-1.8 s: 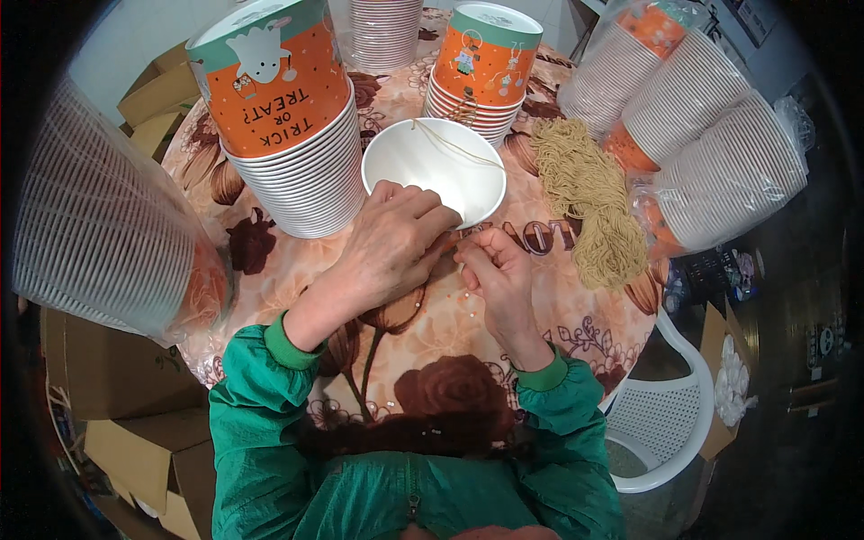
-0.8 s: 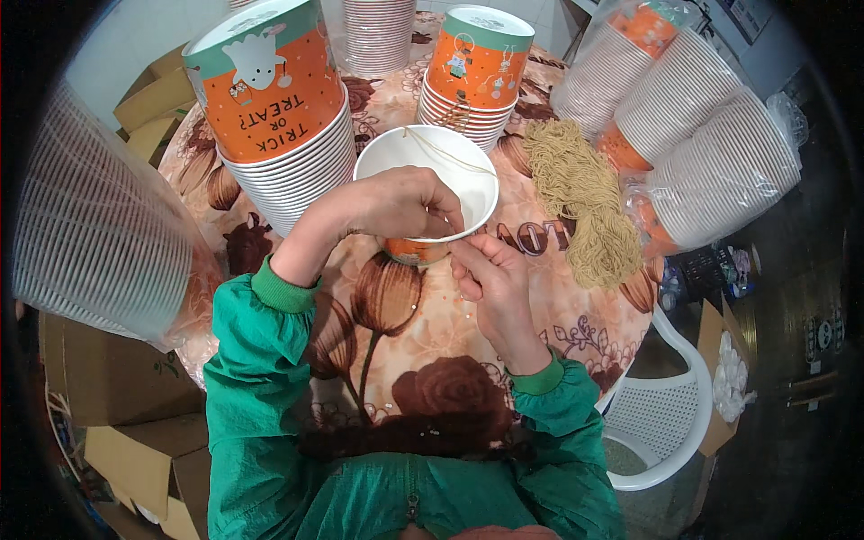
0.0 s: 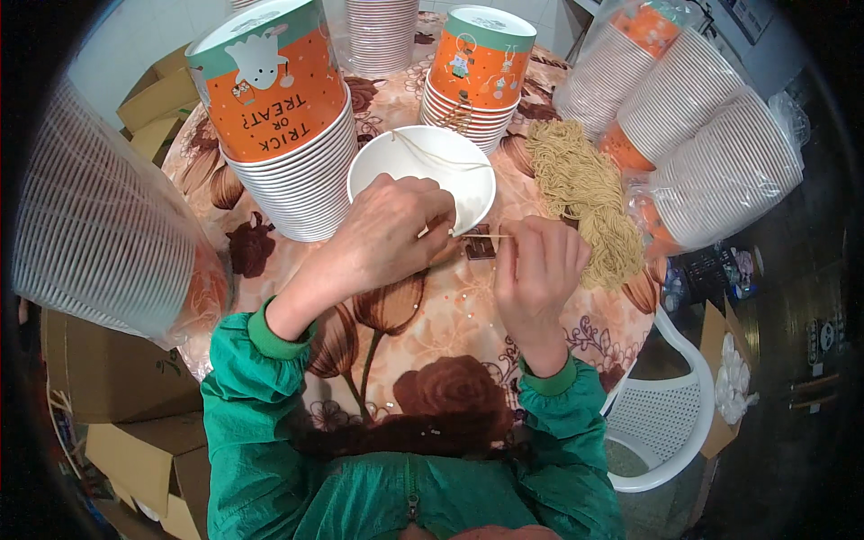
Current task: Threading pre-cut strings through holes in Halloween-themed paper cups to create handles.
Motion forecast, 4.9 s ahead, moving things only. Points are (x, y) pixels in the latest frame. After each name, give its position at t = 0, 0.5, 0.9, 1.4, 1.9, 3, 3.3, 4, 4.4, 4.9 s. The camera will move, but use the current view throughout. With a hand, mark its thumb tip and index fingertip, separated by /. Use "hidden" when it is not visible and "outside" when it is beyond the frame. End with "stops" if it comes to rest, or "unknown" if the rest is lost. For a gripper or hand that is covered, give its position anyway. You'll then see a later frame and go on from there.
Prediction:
orange Halloween paper cup with white interior: (421, 186) (422, 194) (422, 193) (473, 179) (469, 180) (449, 176) (453, 176) (454, 177) (451, 176) (448, 173)
tan twine string: (467, 166) (455, 214) (466, 211) (497, 204) (498, 210) (496, 186) (501, 183) (490, 201) (484, 197) (471, 185)
left hand: (440, 227)/(436, 223) (405, 245)/(401, 233) (417, 280)/(417, 270) (425, 250)/(425, 238) (415, 245)/(420, 229) (452, 244)/(446, 249) (459, 232)/(456, 243) (443, 238)/(439, 237) (442, 238)/(435, 237) (437, 240)/(433, 233)
right hand: (511, 235)/(514, 228) (454, 281)/(455, 280) (444, 281)/(449, 277) (461, 265)/(462, 259) (452, 265)/(454, 253) (454, 260)/(460, 254) (472, 250)/(477, 243) (462, 267)/(463, 254) (467, 253)/(469, 234) (447, 238)/(451, 236)

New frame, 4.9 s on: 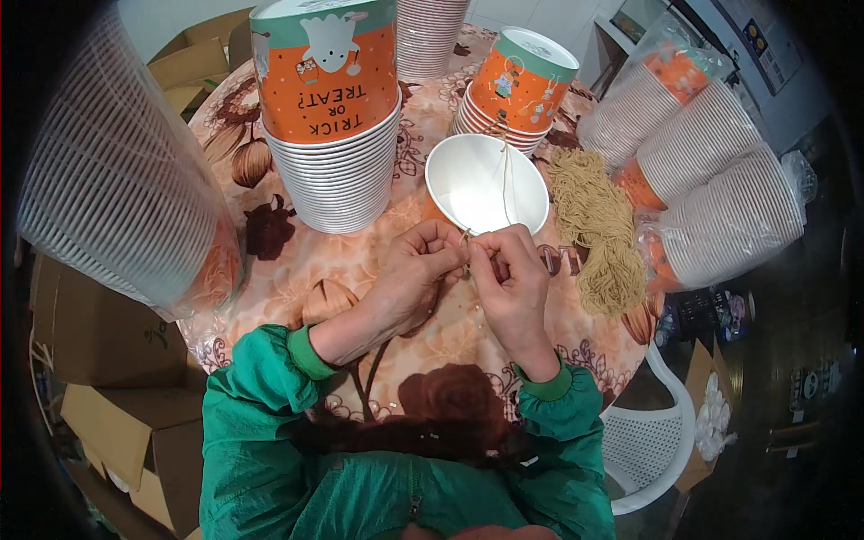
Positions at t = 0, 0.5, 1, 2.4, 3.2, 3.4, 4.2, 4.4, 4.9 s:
tan twine string: (505, 202) (496, 198) (495, 202) (494, 193) (490, 197) (491, 202) (496, 216) stops
left hand: (465, 249)/(462, 243) (451, 229)/(455, 230) (456, 239)/(464, 238) (452, 238)/(458, 213) (450, 247)/(447, 241) (455, 250)/(452, 249) (461, 252)/(467, 254) (465, 251)/(471, 254) (469, 266)/(472, 263)
right hand: (475, 249)/(479, 248) (473, 247)/(479, 244) (475, 249)/(481, 246) (471, 238)/(476, 234) (477, 243)/(480, 235) (479, 255)/(481, 243) (486, 266)/(487, 255) stops

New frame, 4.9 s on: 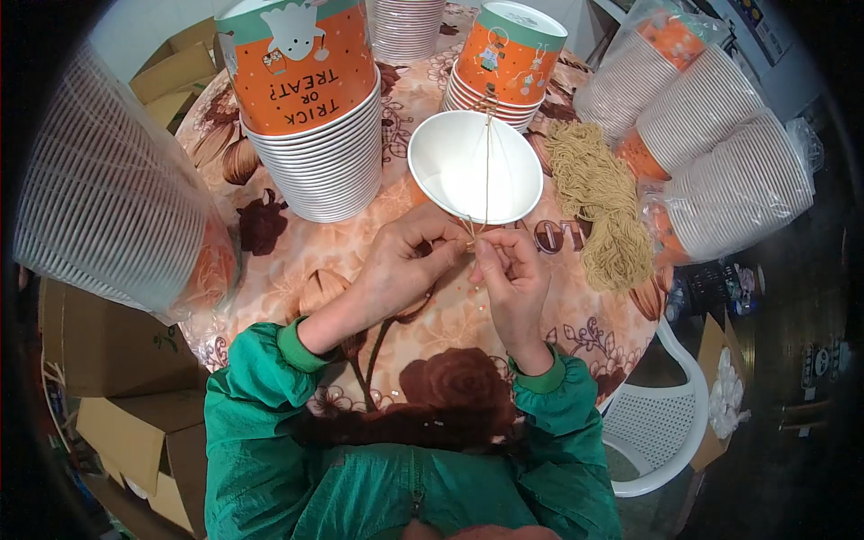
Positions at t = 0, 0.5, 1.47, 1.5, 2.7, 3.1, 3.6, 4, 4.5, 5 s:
tan twine string: (487, 197) (489, 199) (499, 198) (500, 198) stops
left hand: (463, 246)/(466, 243) (460, 253)/(474, 226) (446, 234)/(454, 221) (444, 234)/(453, 221) (457, 245)/(462, 234) (458, 247)/(459, 240) (464, 248)/(463, 242) (459, 248)/(461, 240) (455, 245)/(454, 235) (462, 256)/(460, 242)

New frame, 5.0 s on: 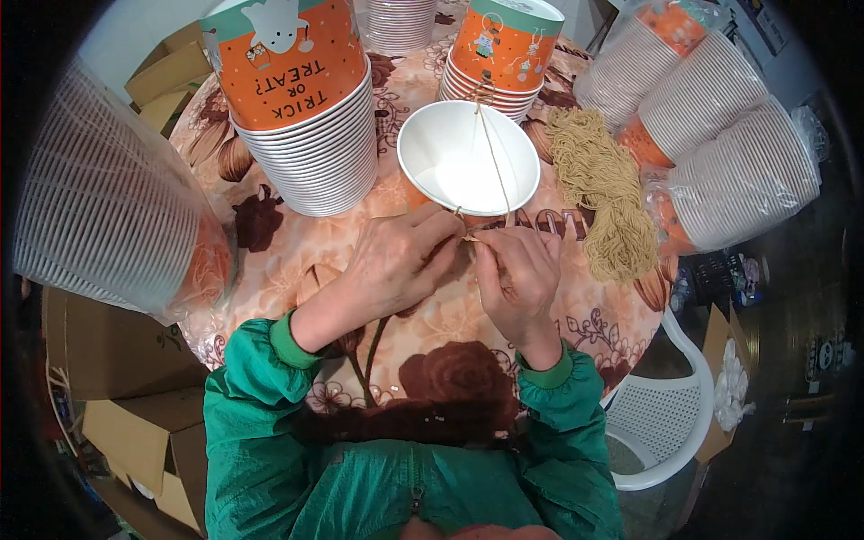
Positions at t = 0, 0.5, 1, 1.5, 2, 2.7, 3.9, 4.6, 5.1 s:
orange Halloween paper cup with white interior: (467, 162) (466, 163) (466, 163) (465, 162) (464, 162) (466, 161) (464, 167) (479, 176) (475, 176)
tan twine string: (502, 189) (501, 190) (498, 190) (497, 190) (496, 190) (492, 193) (489, 201) (511, 206) (496, 207)
right hand: (485, 246)/(484, 235) (474, 248)/(477, 231) (478, 246)/(482, 239) (475, 249)/(478, 246) (475, 250)/(477, 247) (490, 261)/(496, 230) (486, 269)/(484, 255) (472, 271)/(474, 256) (473, 278)/(471, 268)

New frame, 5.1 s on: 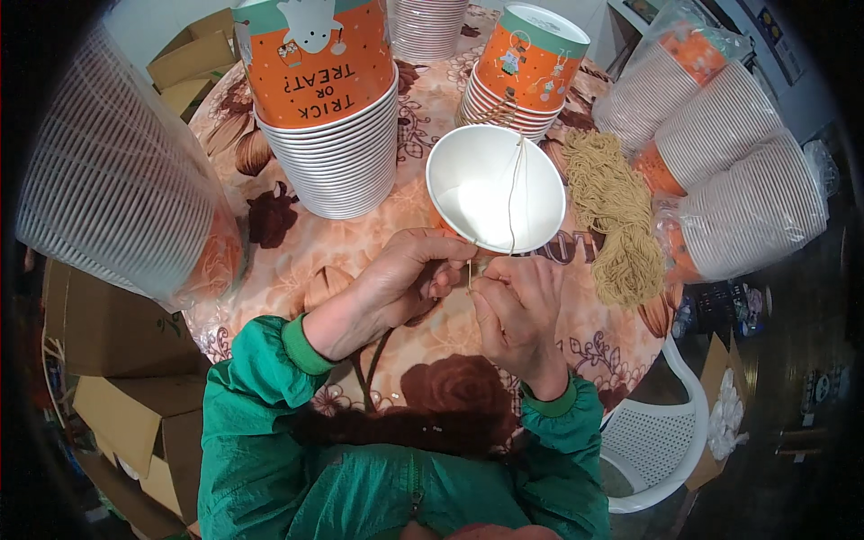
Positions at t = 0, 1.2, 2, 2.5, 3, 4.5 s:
tan twine string: (512, 224) (554, 195) (523, 209) (522, 260) (504, 264) (495, 239)
left hand: (470, 244)/(466, 252) (443, 224)/(443, 207) (441, 247)/(459, 222) (437, 270)/(460, 257) (425, 260)/(441, 244) (423, 236)/(444, 222)
right hand: (484, 292)/(483, 283) (538, 257)/(557, 226) (500, 258)/(551, 213) (570, 267)/(589, 239) (552, 273)/(538, 255) (534, 258)/(538, 251)

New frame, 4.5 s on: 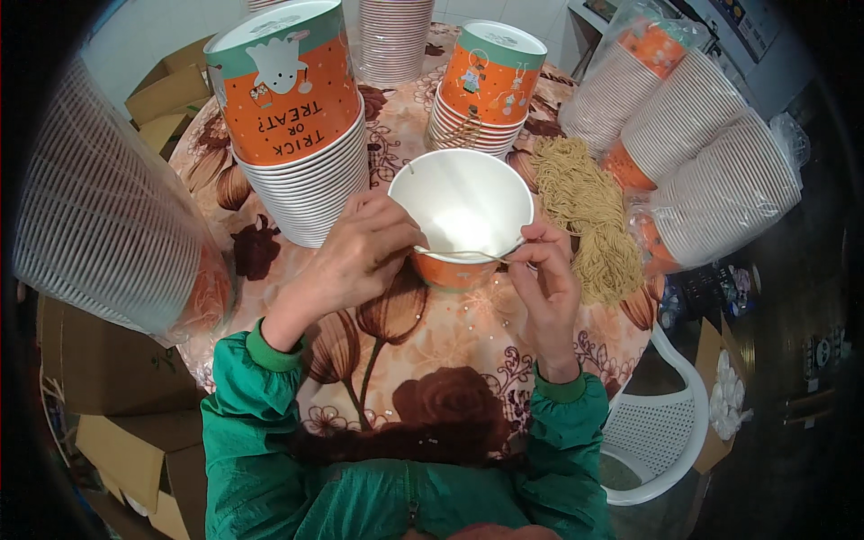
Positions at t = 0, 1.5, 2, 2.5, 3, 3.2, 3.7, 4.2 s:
orange Halloween paper cup with white interior: (459, 216) (451, 193) (466, 201) (467, 204) (472, 209) (466, 210) (458, 209) (456, 209)
tan twine string: (468, 254) (502, 232) (508, 237) (509, 238) hidden hidden hidden hidden
left hand: (400, 257)/(418, 243) (478, 264)/(494, 235) (491, 239)/(498, 220) (486, 243)/(497, 220) (501, 267)/(534, 232) (500, 265)/(519, 235) (488, 265)/(500, 235) (485, 263)/(500, 233)
right hand: (508, 268)/(511, 261) (504, 238)/(504, 230) (511, 247)/(516, 235) (514, 250)/(518, 244) (518, 258)/(524, 251) (516, 260)/(522, 250) (507, 263)/(514, 250) (496, 275)/(504, 265)

